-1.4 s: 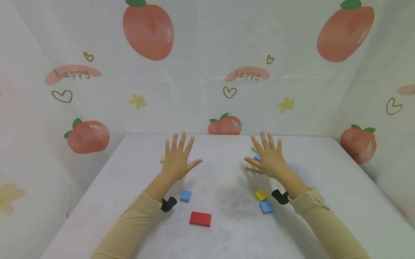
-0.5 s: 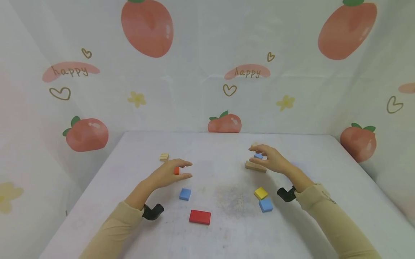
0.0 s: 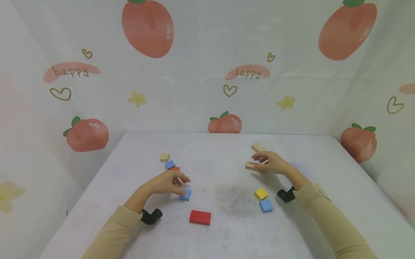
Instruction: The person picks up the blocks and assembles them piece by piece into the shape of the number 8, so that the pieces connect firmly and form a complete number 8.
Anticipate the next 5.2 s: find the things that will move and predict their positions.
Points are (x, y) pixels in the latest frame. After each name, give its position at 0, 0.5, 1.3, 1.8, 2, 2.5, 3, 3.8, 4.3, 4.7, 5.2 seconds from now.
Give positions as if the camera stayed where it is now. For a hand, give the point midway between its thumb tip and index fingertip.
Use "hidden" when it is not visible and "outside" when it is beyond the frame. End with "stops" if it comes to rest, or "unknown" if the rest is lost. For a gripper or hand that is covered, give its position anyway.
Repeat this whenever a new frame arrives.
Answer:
long natural wood block: (255, 166) (255, 166) (255, 167) (252, 165) (250, 165) (242, 166) (233, 172) (227, 176) stops
right hand: (253, 164) (254, 166) (254, 166) (252, 164) (249, 165) (240, 167) (232, 173) (226, 177) stops

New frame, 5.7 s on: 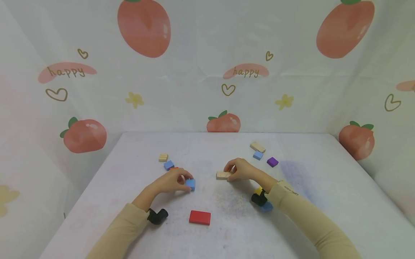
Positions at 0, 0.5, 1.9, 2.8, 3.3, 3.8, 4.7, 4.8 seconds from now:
blue square block: (190, 185) (196, 175) (211, 169) stops
left hand: (189, 186) (195, 177) (211, 170) (212, 170) (213, 170) (213, 170) (210, 169) (209, 168)

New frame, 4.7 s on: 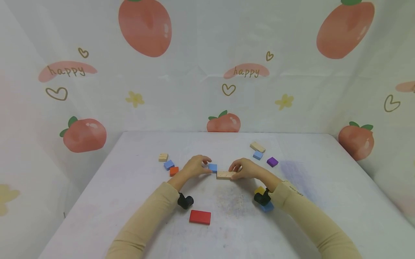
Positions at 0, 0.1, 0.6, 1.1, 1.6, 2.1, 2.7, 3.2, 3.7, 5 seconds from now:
orange square block: (174, 171) (174, 171) (174, 171) (174, 171) (174, 171) (175, 171) (174, 171) (176, 171) (184, 172) (201, 177)
left hand: (210, 168) (209, 168) (194, 166) (177, 167) (171, 171) (170, 172) (171, 173) (173, 172) (181, 174) (198, 179)

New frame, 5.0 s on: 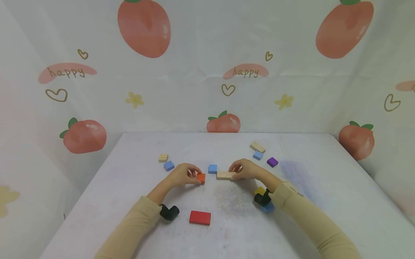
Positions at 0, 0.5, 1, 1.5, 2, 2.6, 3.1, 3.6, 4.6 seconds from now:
orange square block: (200, 178) (205, 181) (209, 181) (211, 181) stops
left hand: (198, 180) (204, 182) (208, 182) (210, 183) (210, 184) (210, 183) (211, 184) (208, 183) (207, 183)
right hand: (229, 176) (229, 176) (229, 176) (229, 176) (229, 176) (229, 176) (229, 176) (229, 177) (242, 173)

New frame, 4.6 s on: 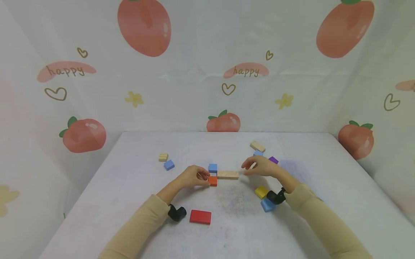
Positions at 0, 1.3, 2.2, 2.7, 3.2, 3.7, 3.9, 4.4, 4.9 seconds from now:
purple square block: (274, 160) (273, 161) (272, 161) (272, 161) (266, 160) (257, 162) (253, 162) (246, 163) (242, 164)
right hand: (242, 172) (274, 162) (274, 165) (273, 163) (266, 162) (257, 164) (254, 164) (247, 165) (242, 166)

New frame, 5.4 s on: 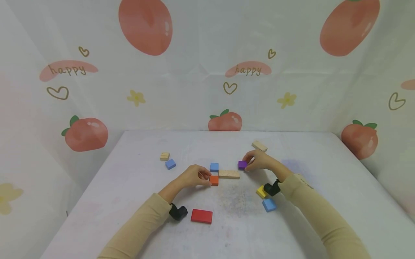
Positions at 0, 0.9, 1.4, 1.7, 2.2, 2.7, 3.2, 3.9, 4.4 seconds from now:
right hand: (243, 167) (243, 170) (244, 171) (243, 170) (246, 168) (255, 176) (261, 189) (262, 194) (262, 194)

